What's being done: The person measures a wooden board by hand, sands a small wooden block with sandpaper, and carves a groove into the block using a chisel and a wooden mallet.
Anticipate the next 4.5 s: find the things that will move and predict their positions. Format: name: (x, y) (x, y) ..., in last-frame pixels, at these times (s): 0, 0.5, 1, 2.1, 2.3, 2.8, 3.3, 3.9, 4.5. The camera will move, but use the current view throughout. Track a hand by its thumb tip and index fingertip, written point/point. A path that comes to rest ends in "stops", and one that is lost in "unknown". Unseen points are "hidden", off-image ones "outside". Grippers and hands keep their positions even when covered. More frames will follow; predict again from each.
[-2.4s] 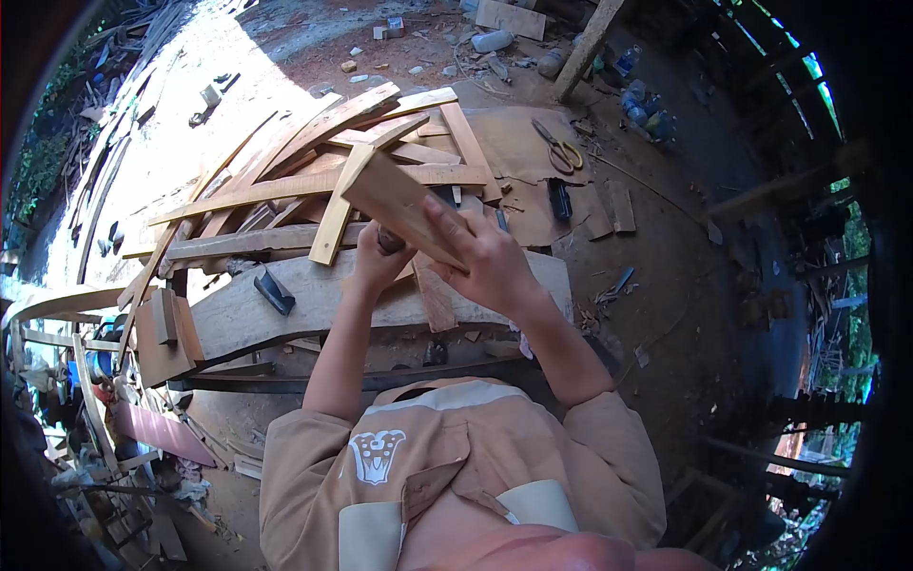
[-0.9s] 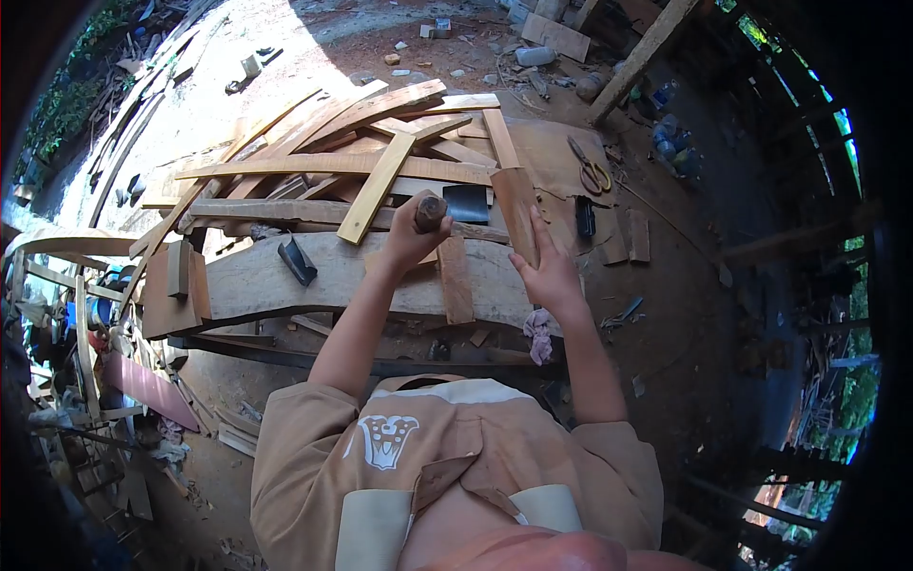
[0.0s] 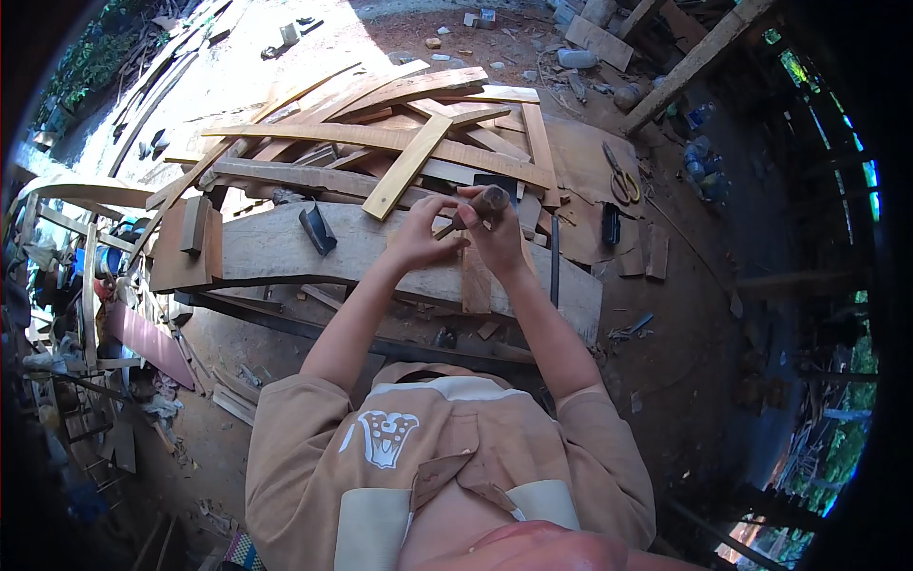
chisel with dark wooden handle: (472, 214) (505, 232) (497, 219) (491, 209) (491, 211) (489, 208) (466, 181) (450, 181) (465, 188)
long wooden block mallet: (525, 257) (525, 257) (525, 257) (525, 257) (525, 257) (525, 257) (525, 257) (587, 153) (511, 143)
small wooden block with carved groove: (441, 228) (427, 241) (427, 239) (425, 238) (424, 239) (426, 239) stops
left hand: (464, 240)/(455, 202) (411, 254)/(407, 226) (412, 254)/(405, 233) (410, 255)/(404, 229) (410, 255)/(404, 232) (412, 257)/(407, 225) (483, 200)/(483, 180) (469, 194)/(465, 174) (478, 202)/(478, 179)
right hand: (454, 215)/(463, 194) (530, 216)/(531, 214) (545, 201)/(532, 207) (516, 176)/(512, 184) (517, 177)/(514, 187) (510, 177)/(509, 180) (514, 199)/(531, 171) (559, 197)/(605, 151) (522, 209)/(536, 150)

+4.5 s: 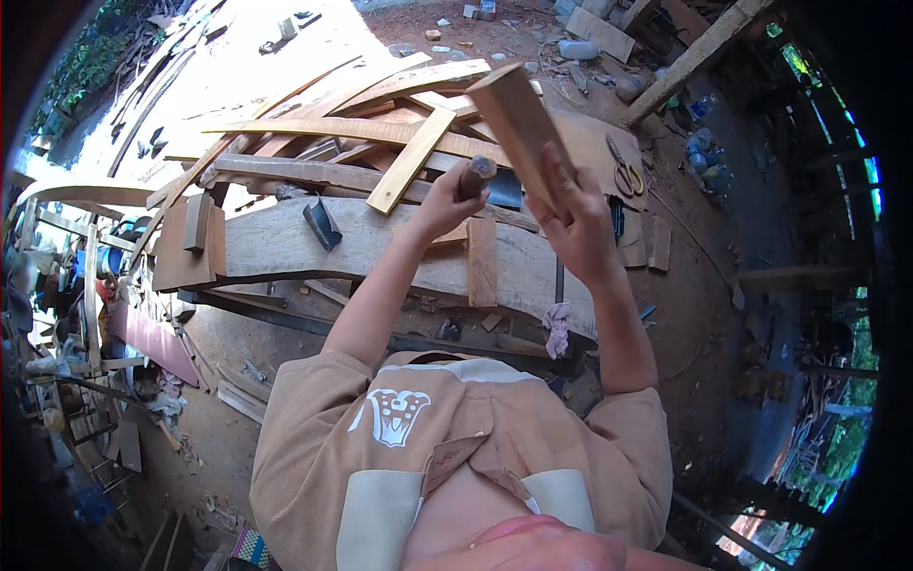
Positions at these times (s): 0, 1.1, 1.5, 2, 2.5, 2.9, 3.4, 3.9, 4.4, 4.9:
chisel with dark wooden handle: (472, 183) (467, 183) (462, 182) (428, 173) (415, 175) (423, 172) (436, 175) (447, 168) (445, 163) (446, 176)
long wooden block mallet: (524, 140) (646, 168) (536, 217) (515, 247) (515, 247) (515, 245) (440, 146) (486, 128) (517, 150) (518, 237)
left hand: (485, 197)/(484, 173) (484, 195)/(480, 179) (480, 196)/(476, 176) (455, 174)/(447, 175) (431, 164)/(420, 155) (444, 173)/(429, 168) (456, 171)/(437, 158) (466, 181)/(443, 163) (463, 176)/(442, 161) (464, 184)/(441, 169)
right hand: (532, 205)/(546, 146) (574, 210)/(625, 170) (529, 244)/(562, 205) (513, 275)/(529, 246) (513, 277)/(530, 248) (513, 274)/(525, 243) (474, 194)/(458, 143) (516, 192)/(495, 134) (524, 200)/(534, 150) (513, 266)/(523, 235)

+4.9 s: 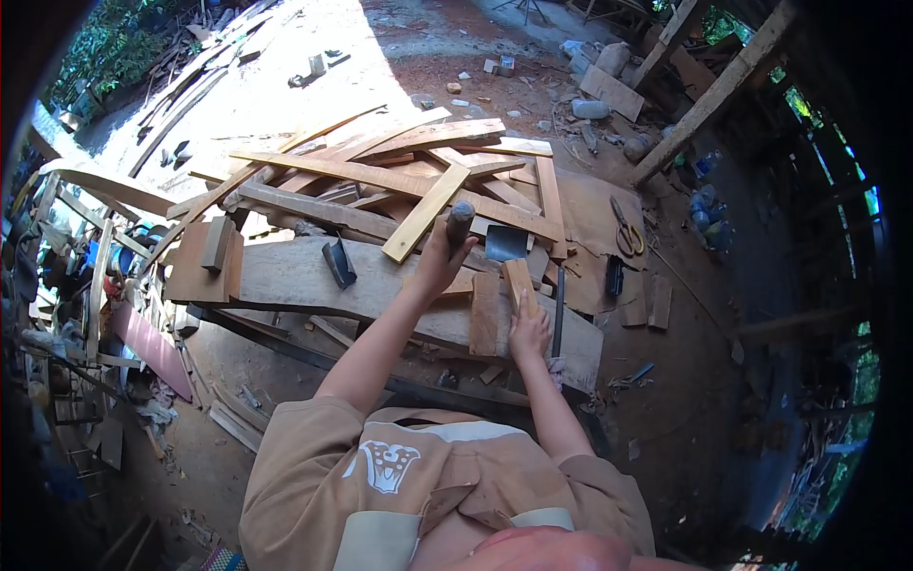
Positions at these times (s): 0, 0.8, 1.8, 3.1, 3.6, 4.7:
chisel with dark wooden handle: (458, 231) (458, 237) (454, 232) (460, 226) (439, 220) (445, 230)
long wooden block mallet: (521, 293) (521, 294) (554, 220) (550, 293) (523, 318) (524, 317)
left hand: (474, 240)/(454, 225) (474, 247)/(454, 230) (472, 246)/(451, 226) (472, 241)/(454, 225) (460, 226)/(440, 211) (462, 238)/(444, 222)
right hand: (514, 320)/(526, 291) (515, 317)/(526, 288) (538, 258)/(568, 224) (539, 312)/(558, 281) (512, 342)/(527, 314) (512, 339)/(527, 312)

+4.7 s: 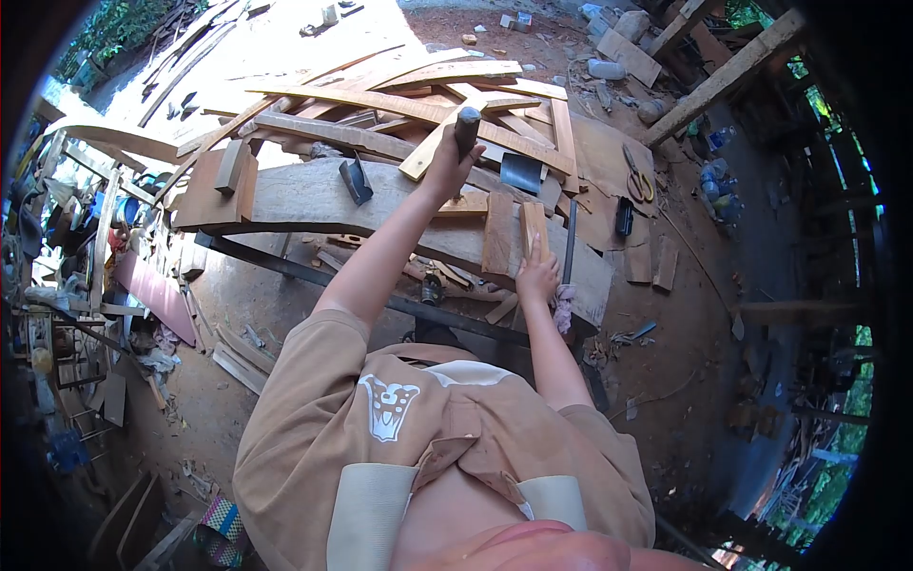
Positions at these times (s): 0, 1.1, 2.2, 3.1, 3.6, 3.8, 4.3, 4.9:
chisel with dark wooden handle: (465, 140) (485, 146) (483, 149) (491, 142) (471, 143) (467, 138) (445, 138) (497, 174)
long wooden block mallet: (536, 240) (546, 218) (545, 148) hidden hidden hidden hidden (520, 231)
left hand: (482, 149)/(465, 134) (497, 162)/(480, 141) (497, 162)/(480, 141) (494, 166)/(483, 140) (454, 216)/(442, 183) (452, 216)/(443, 183) unknown
right hand: (524, 262)/(539, 235) (543, 243)/(559, 212) (545, 205)/(557, 146) (467, 133)/(490, 109) (460, 105)/(469, 113) (456, 98)/(464, 106) (422, 106)/(432, 110) (544, 151)/(546, 158)

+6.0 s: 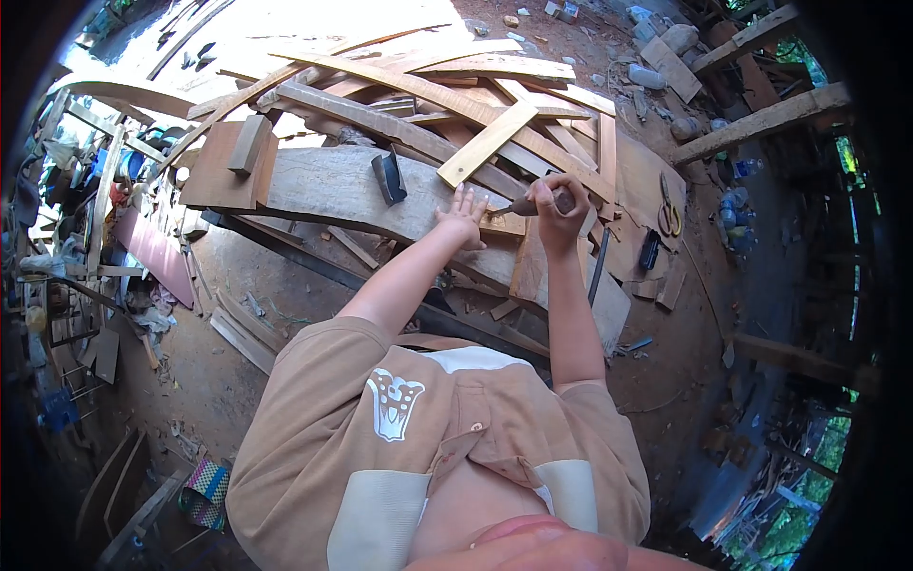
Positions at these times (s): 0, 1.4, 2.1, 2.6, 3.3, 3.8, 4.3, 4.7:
chisel with dark wooden handle: (526, 206) (532, 196) (535, 191) (513, 178) (518, 180) (522, 180) (514, 182) (513, 182)
long wooden block mallet: hidden (574, 272) (578, 206) (576, 226) (563, 254) (562, 254) (562, 257) (692, 212)
left hand: (485, 247)/(483, 196) (562, 212)/(545, 200) (563, 207)/(551, 195) (538, 186)/(526, 179) (545, 190)/(536, 183) (549, 197)/(542, 180) (539, 193)/(533, 185) (537, 195)/(525, 184)
right hand: (540, 181)/(545, 190) (558, 283)/(588, 270) (567, 246)/(598, 206) (568, 256)/(594, 220) (547, 265)/(567, 245) (549, 264)/(568, 245) (545, 285)/(577, 263) (645, 240)/(702, 228)

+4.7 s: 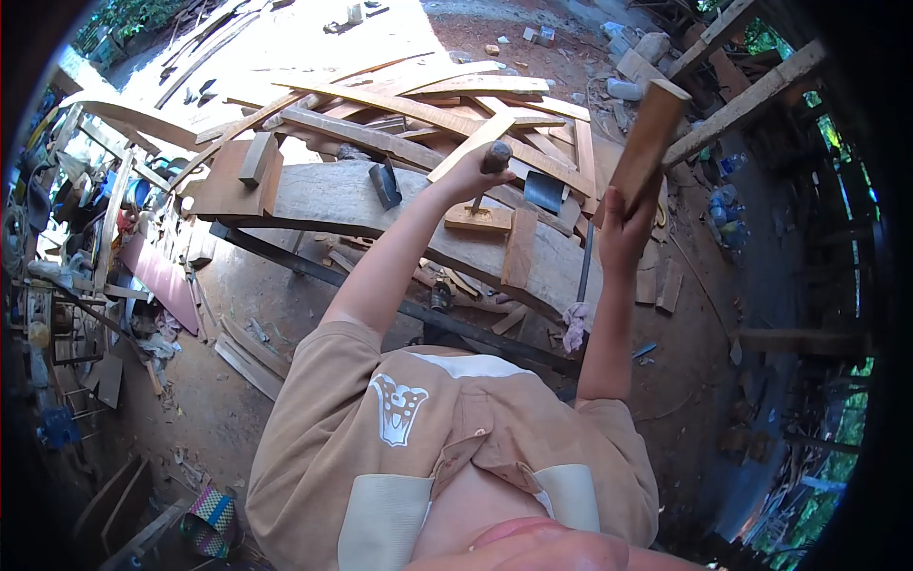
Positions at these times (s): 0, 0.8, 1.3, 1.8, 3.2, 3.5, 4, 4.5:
chisel with dark wooden handle: (491, 168) (491, 168) (467, 166) (420, 167) (421, 178) stops
long wooden block mallet: (641, 151) (564, 242) (558, 255) stops
left hand: (513, 177)/(502, 169) (511, 180)/(502, 166) (491, 162)/(479, 161) (393, 133)/(397, 144) (404, 178)/(424, 188) (410, 187)/(425, 196) (298, 150)/(279, 145) (264, 174)/(233, 154)
right hand: (607, 187)/(658, 169) (551, 269)/(573, 245) (549, 280)/(570, 258) stops

